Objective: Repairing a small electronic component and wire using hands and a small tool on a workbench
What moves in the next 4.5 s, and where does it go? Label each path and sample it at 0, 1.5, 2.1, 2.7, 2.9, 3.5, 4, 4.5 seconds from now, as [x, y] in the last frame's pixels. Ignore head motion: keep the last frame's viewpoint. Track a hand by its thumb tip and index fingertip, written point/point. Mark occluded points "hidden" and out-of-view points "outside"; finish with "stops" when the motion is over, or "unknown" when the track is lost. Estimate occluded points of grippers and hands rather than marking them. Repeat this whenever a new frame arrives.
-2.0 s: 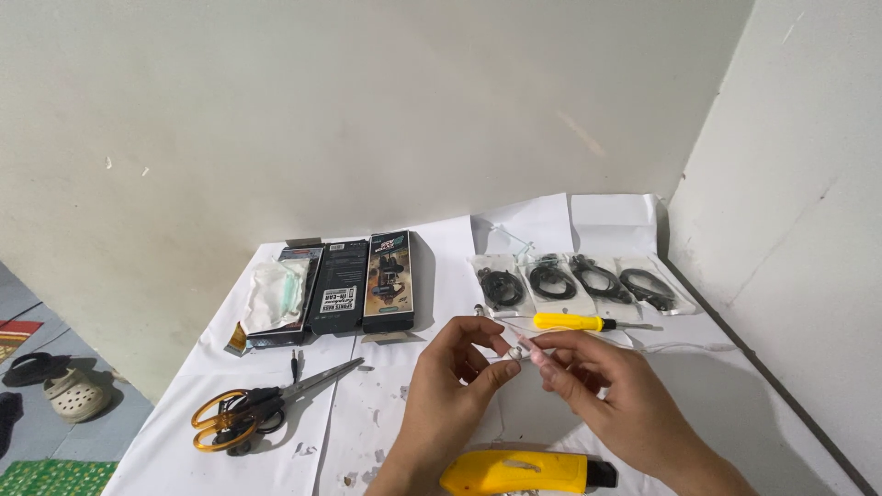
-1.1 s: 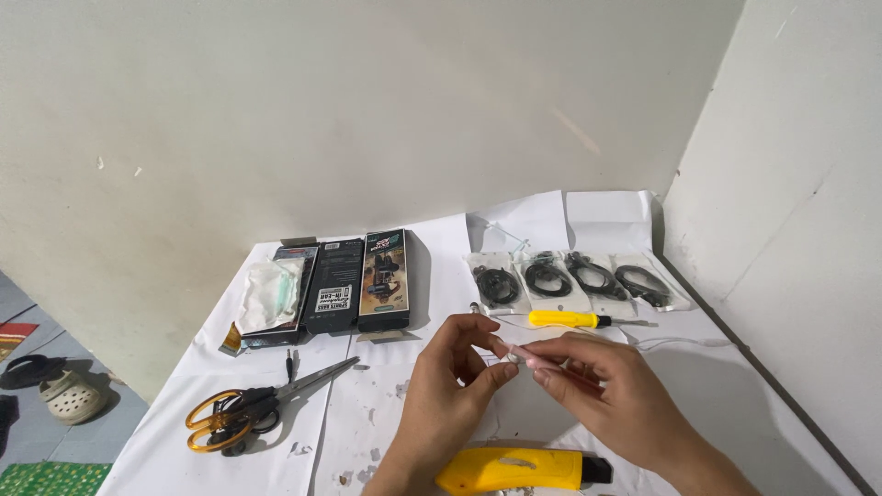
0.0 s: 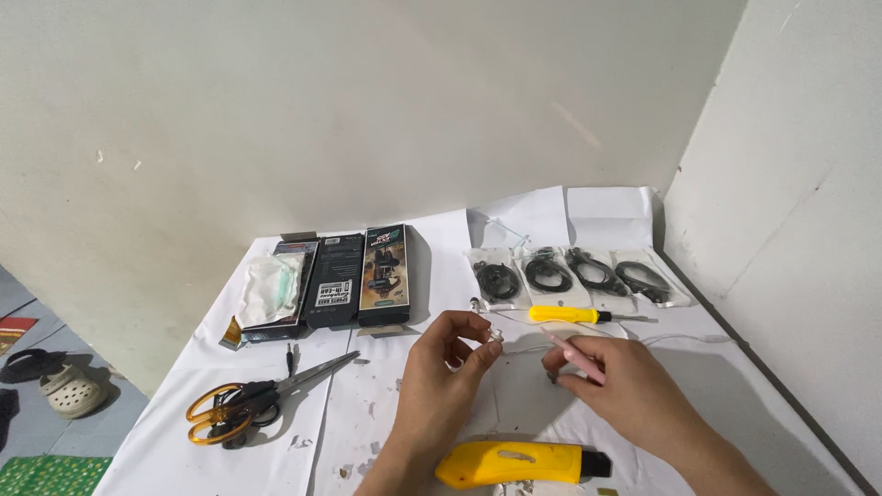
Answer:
pink craft knife: [579, 360] [592, 335] [588, 336] stops
white and silver wired earbud: [495, 336] [526, 365] [524, 366] [518, 364] [519, 368] [521, 368] stops
small gray earbud tip: [553, 376] [534, 360] [532, 359] [524, 356] [526, 359] [529, 361] hidden hidden
left hand: [497, 345]/[489, 330] [525, 378]/[527, 358] [523, 377]/[525, 359] [519, 376]/[518, 363] [518, 379]/[519, 366] [520, 378]/[524, 366] [524, 368]/[526, 360] [521, 369]/[524, 361]
right hand: [558, 380]/[547, 371] [543, 360]/[555, 351] [539, 364]/[549, 356] [531, 361]/[542, 353] [531, 365]/[541, 359] [535, 364]/[544, 357] [532, 360]/[543, 354] [532, 360]/[550, 357]

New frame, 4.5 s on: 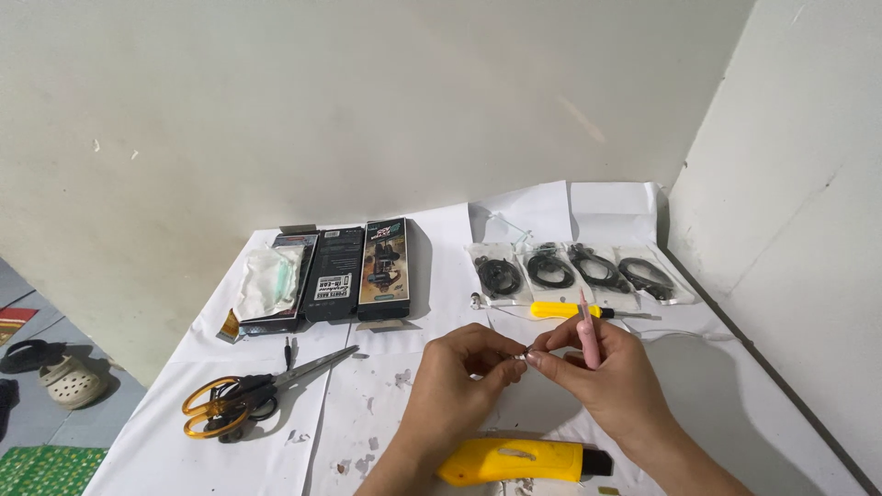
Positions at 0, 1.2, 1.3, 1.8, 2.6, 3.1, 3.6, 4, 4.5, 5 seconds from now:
pink craft knife: [587, 335] [584, 346] [583, 343] [589, 339] [588, 335] [587, 335] [583, 333] [565, 342] [545, 343] [552, 342]
left hand: [523, 365]/[526, 357] [525, 366]/[519, 352] [524, 364]/[517, 349] [524, 366]/[513, 349] [519, 358]/[508, 331] [521, 357]/[508, 330] [520, 354]/[512, 334] [523, 350]/[519, 329] stops
right hand: [534, 357]/[552, 354] [533, 361]/[544, 365] [532, 357]/[545, 363] [532, 353]/[543, 356] [538, 347]/[549, 352] [537, 350]/[549, 353] [544, 341]/[547, 339] [538, 349]/[535, 345] [540, 346]/[535, 364] [542, 355]/[533, 333]

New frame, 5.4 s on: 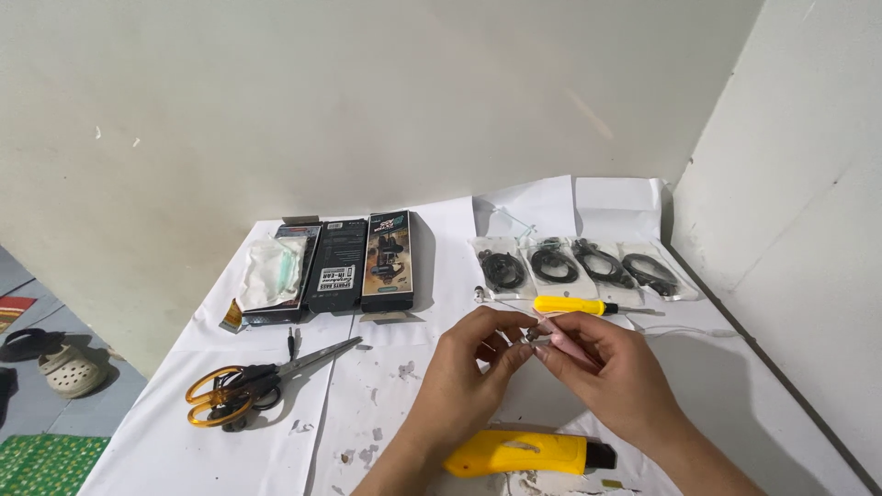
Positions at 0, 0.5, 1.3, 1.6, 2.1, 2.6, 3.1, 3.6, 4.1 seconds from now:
left hand: [530, 346]/[539, 324] [531, 346]/[529, 338] [533, 348]/[524, 342] [538, 348]/[521, 337] [538, 342]/[519, 338] [537, 345]/[523, 341] [541, 349]/[525, 343] [538, 343]/[523, 340] [538, 344]/[548, 326]
right hand: [541, 354]/[541, 331] [543, 352]/[542, 329] [540, 352]/[543, 351] [547, 350]/[543, 348] [547, 348]/[544, 348] [548, 346]/[549, 349] [551, 344]/[548, 340] [549, 342]/[537, 325] [554, 342]/[541, 328]

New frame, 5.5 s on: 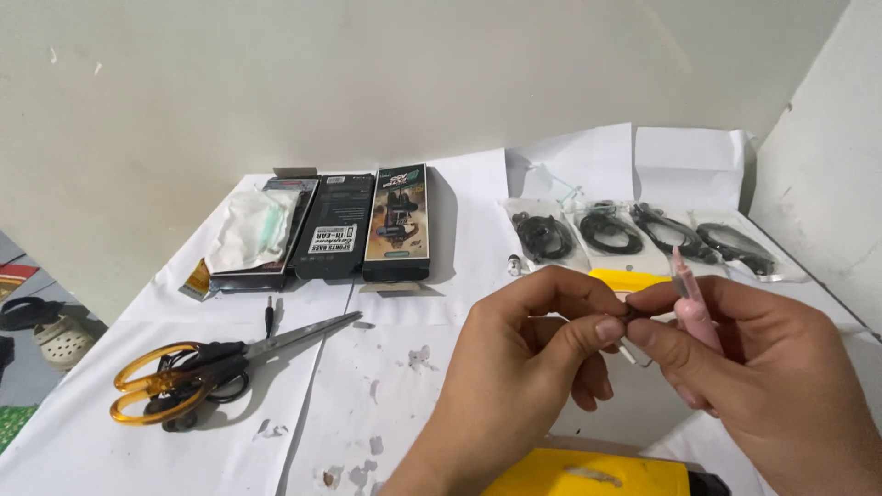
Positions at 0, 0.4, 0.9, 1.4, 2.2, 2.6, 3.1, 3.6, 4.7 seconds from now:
pink craft knife: [693, 311] [704, 305] [660, 300] [620, 308] [629, 314] [620, 313] [612, 315] [611, 312] [618, 314]
white and silver wired earbud: [623, 325] [620, 319] [601, 311] [591, 309] [591, 313] [585, 313] [597, 322] stops
small gray earbud tip: [630, 316] [628, 315] [610, 309] [598, 306] [599, 310] [597, 309] [607, 322] [613, 325] [616, 317]
left hand: [617, 323]/[616, 319] [625, 333]/[633, 303] [614, 323]/[607, 300] [606, 317]/[601, 302] [607, 321]/[600, 311] [598, 327]/[601, 302] [605, 338]/[595, 319] [615, 336]/[601, 324] [615, 328]/[610, 331]
right hand: [638, 325]/[632, 309] [645, 322]/[634, 308] [640, 309]/[609, 303] [630, 335]/[606, 305] [622, 334]/[615, 303] [620, 334]/[611, 313] [620, 337]/[608, 321] [622, 335]/[616, 327] [617, 331]/[614, 345]

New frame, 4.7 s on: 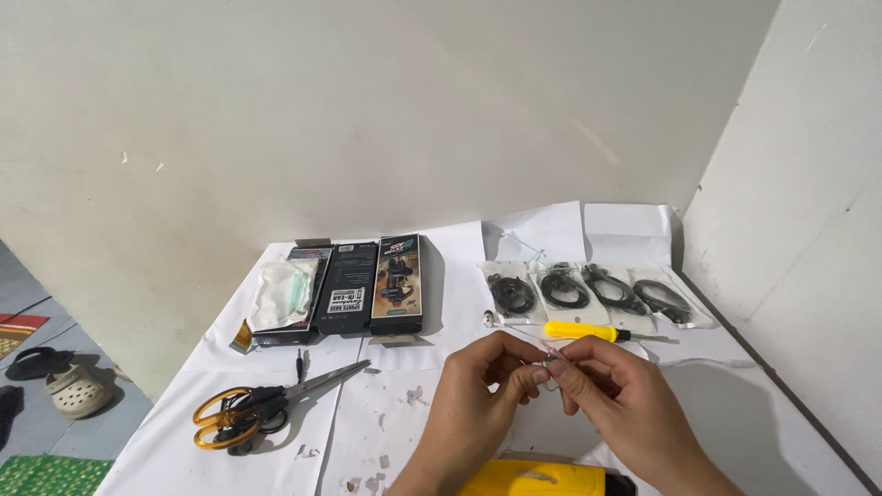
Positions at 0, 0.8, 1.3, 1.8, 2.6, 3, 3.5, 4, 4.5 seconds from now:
right hand: [555, 368]/[555, 379] [556, 365]/[545, 379] [556, 361]/[565, 392] [557, 371]/[549, 359] [570, 356]/[555, 353] [563, 364]/[557, 364] [562, 364]/[552, 366] [567, 363]/[550, 352] [564, 365]/[552, 354]

